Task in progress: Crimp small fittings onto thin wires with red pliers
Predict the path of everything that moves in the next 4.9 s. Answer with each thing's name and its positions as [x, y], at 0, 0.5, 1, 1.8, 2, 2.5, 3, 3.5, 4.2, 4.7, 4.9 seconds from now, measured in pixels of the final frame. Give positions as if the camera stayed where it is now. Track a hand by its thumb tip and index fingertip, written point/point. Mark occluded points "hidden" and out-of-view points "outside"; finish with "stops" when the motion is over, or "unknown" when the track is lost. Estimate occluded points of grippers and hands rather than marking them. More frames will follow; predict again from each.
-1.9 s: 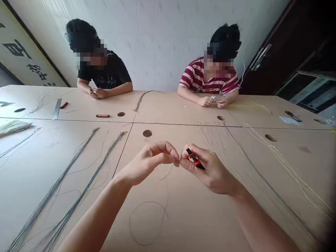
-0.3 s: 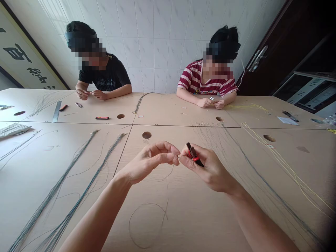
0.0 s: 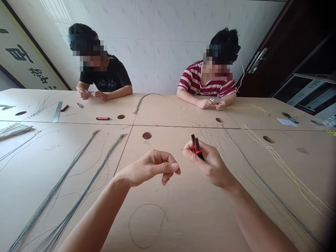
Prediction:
red and black pliers: [197, 150] [203, 145] [199, 153] [224, 136] [213, 139] [204, 146] [206, 146] [206, 146] [196, 148] stops
thin wire with small fitting: [165, 207] [150, 173] [164, 143] [189, 139] [185, 138] [184, 142] [189, 143] [189, 143] [180, 140] [180, 143] [180, 143]
left hand: [178, 166]/[177, 177] [105, 97]/[140, 100] [163, 111]/[173, 118] [202, 171]/[193, 198] [164, 144]/[167, 180] [185, 124]/[191, 136] [183, 144]/[188, 145] [187, 143]/[186, 149] [175, 142]/[175, 147] [175, 145]/[176, 151] [175, 145]/[176, 151]
right hand: [184, 150]/[189, 158] [190, 143]/[193, 152] [185, 151]/[191, 158] [211, 132]/[210, 139] [201, 135]/[202, 144] [190, 144]/[194, 153] [192, 143]/[195, 152] [191, 143]/[193, 152] [196, 149]/[200, 154] [195, 152]/[201, 157] [196, 151]/[202, 157]

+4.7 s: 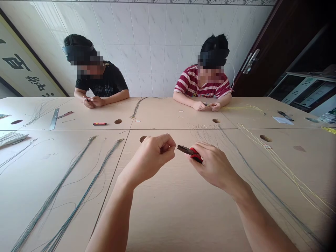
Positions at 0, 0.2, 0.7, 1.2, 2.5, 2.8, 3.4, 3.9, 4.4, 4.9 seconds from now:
red and black pliers: [192, 153] [192, 153] [192, 154] [194, 155] [185, 178] [185, 173] [198, 164] [193, 164] [190, 169] [195, 159]
thin wire with small fitting: [176, 147] [176, 147] [176, 147] [169, 147] [162, 174] [165, 169] [155, 180] [154, 208] [145, 215] [141, 224]
left hand: [171, 149]/[172, 155] [170, 149]/[171, 156] [171, 149]/[171, 156] [162, 146]/[159, 157] [169, 144]/[162, 153] [166, 141]/[161, 149] unknown
right hand: [192, 155]/[198, 161] [192, 155]/[198, 160] [194, 155]/[198, 161] [192, 155]/[201, 163] [187, 175]/[192, 182] [187, 172]/[193, 178] [199, 165]/[204, 169] [194, 165]/[199, 170] [188, 168]/[197, 175] [180, 162]/[182, 168]

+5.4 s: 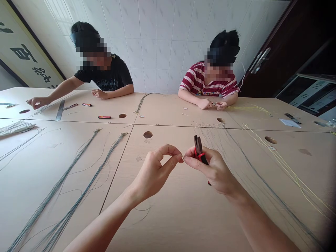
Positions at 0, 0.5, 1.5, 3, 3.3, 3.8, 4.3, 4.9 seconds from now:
red and black pliers: [200, 154] [198, 157] [196, 159] [195, 159] [194, 160] [193, 162] stops
right hand: [184, 156]/[186, 163] [184, 158]/[185, 164] [182, 160]/[186, 167] [182, 161]/[184, 166] [181, 161]/[184, 167] [182, 162]/[184, 168] stops

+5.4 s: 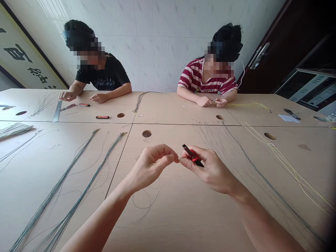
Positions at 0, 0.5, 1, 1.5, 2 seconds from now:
left hand: [172, 155]/[178, 161] [175, 155]/[177, 162] [177, 158]/[178, 164] [176, 161]/[174, 167] [185, 145]/[182, 150]
right hand: [180, 159]/[186, 166] [180, 158]/[186, 165] [180, 158]/[185, 165] [178, 162]/[187, 167] [187, 147]/[180, 147]

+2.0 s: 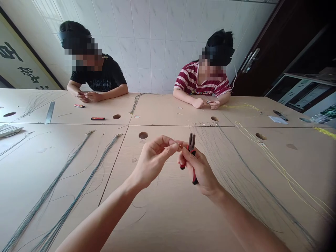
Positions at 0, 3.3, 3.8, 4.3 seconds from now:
thin wire with small fitting: [145, 206] [190, 161] [193, 161] [193, 162]
left hand: [181, 146]/[178, 151] [184, 118]/[182, 117] [189, 122]/[187, 119] [190, 123]/[189, 121]

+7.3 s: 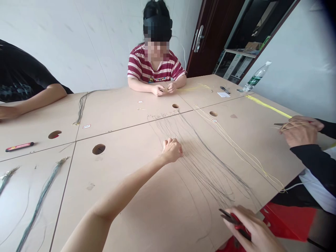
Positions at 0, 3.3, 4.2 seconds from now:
red and black pliers: [236, 224] [178, 161] [112, 171]
thin wire with small fitting: [181, 176] [153, 174] [153, 174]
left hand: [182, 156]/[181, 156] [33, 180]/[24, 186] outside
right hand: [224, 221]/[224, 224] [160, 161]/[154, 156] [105, 164]/[104, 164]

